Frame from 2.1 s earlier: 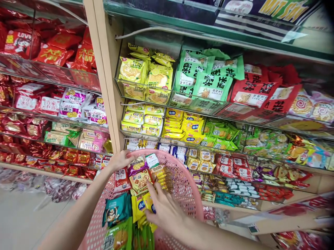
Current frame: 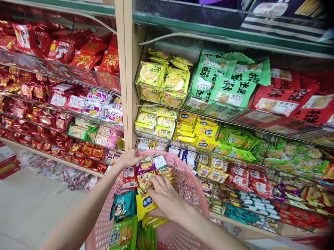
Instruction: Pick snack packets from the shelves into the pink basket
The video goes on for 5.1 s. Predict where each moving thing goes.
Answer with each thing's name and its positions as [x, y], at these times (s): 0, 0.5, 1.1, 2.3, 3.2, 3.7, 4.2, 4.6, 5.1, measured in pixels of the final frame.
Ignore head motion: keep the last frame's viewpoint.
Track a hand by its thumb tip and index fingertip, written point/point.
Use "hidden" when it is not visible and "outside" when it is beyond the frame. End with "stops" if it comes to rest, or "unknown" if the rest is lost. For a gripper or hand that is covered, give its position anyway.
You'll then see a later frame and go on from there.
pink plastic basket: [150, 210] [145, 202] [146, 207] [110, 191] [128, 190] [128, 191] [129, 187] stops
yellow snack packet with blue logo: [148, 205] [131, 202] stops
left hand: [145, 155]/[138, 156] [134, 158]/[128, 160] [129, 165]/[121, 170] [125, 144]/[126, 149] [133, 148]/[135, 150] stops
right hand: [148, 218]/[149, 195] [188, 203]/[190, 189] [193, 199]/[190, 190] [156, 218]/[169, 214] [179, 214]/[184, 209] [167, 152]/[172, 146] [174, 118]/[173, 117] stops

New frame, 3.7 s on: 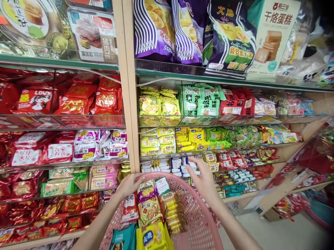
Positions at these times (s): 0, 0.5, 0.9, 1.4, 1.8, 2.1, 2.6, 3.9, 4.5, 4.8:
pink plastic basket: [161, 224] [158, 220] [159, 219] [160, 219] [160, 220] [161, 220] [160, 220] [161, 224] [162, 232] [159, 237]
right hand: [189, 166]/[188, 159] [176, 135]/[174, 134] [174, 135]/[173, 134] [175, 135]/[174, 134] [174, 135]/[174, 135] [174, 135]/[174, 135] [173, 135]/[174, 135] [170, 137]/[172, 137] [166, 140]/[165, 129] [164, 140]/[164, 129]

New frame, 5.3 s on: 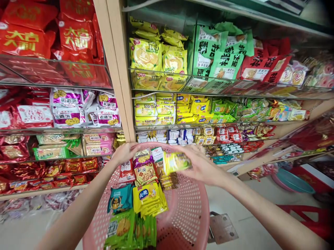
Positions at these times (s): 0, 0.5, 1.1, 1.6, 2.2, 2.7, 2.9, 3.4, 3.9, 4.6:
pink plastic basket: [148, 205] [147, 206] [148, 204] [147, 204] [147, 204] [147, 205] [147, 205] [148, 205] [147, 206] [153, 192]
pale yellow and white snack packet: [176, 162] [177, 211] [173, 195] [171, 197] [175, 196] [182, 205] [180, 206] [172, 220] [168, 221] [170, 215]
right hand: [180, 168]/[172, 145] [185, 212]/[172, 202] [178, 193]/[174, 189] [177, 195]/[173, 191] [187, 200]/[180, 188] [192, 206]/[183, 196] [192, 214]/[180, 195] [184, 225]/[174, 212] [181, 222]/[169, 206] [176, 181]/[174, 175]

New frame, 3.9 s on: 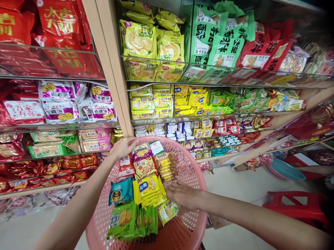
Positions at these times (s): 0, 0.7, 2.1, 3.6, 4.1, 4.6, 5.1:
pink plastic basket: [147, 198] [153, 185] [153, 175] [152, 182] [152, 182] [153, 183] [149, 190]
pale yellow and white snack packet: [168, 211] [156, 217] stops
right hand: [181, 211]/[169, 197] [175, 173]/[173, 167] [177, 65]/[166, 64] [150, 90]/[152, 93] [152, 88]/[153, 91] [154, 89]/[154, 91] [165, 94]/[167, 95]

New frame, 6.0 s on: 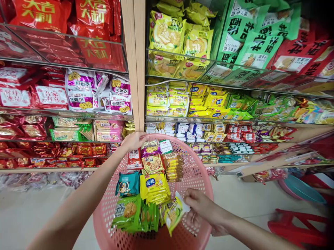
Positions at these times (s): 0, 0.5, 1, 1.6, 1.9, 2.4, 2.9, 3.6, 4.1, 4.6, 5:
pink plastic basket: [153, 195] [154, 194] [155, 184] [158, 179] [158, 179] [158, 180] [158, 179] [156, 185] [153, 196] stops
pale yellow and white snack packet: [175, 212] [169, 215] [172, 215] hidden hidden hidden hidden [169, 218] [169, 218] hidden hidden
pale yellow and white snack packet: hidden hidden hidden hidden hidden hidden [171, 91] [174, 91] [186, 207] [176, 212] [173, 213]
right hand: [182, 199]/[185, 201] [176, 207]/[178, 204] [181, 207]/[183, 209] [172, 100]/[171, 103] [168, 100]/[168, 105] [168, 101]/[168, 104] [164, 93]/[170, 94] [183, 101]/[188, 102] [192, 190]/[196, 192] [181, 200]/[184, 198] [178, 203]/[180, 201]

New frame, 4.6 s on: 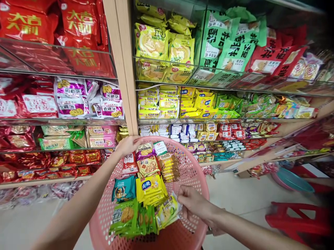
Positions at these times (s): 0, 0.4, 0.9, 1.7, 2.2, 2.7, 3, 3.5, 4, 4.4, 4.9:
pink plastic basket: [149, 199] [150, 198] [150, 197] [150, 188] [153, 184] [153, 184] [153, 184] [153, 185] [154, 184] [154, 185] [152, 186]
right hand: [177, 201]/[179, 198] [174, 204]/[176, 202] [179, 208]/[182, 208] [166, 181]/[163, 183] [173, 108]/[172, 111] [177, 100]/[170, 95] [168, 105]/[164, 96] [166, 104]/[165, 96] [165, 104]/[166, 99] [168, 105]/[167, 99] [169, 100]/[169, 97]

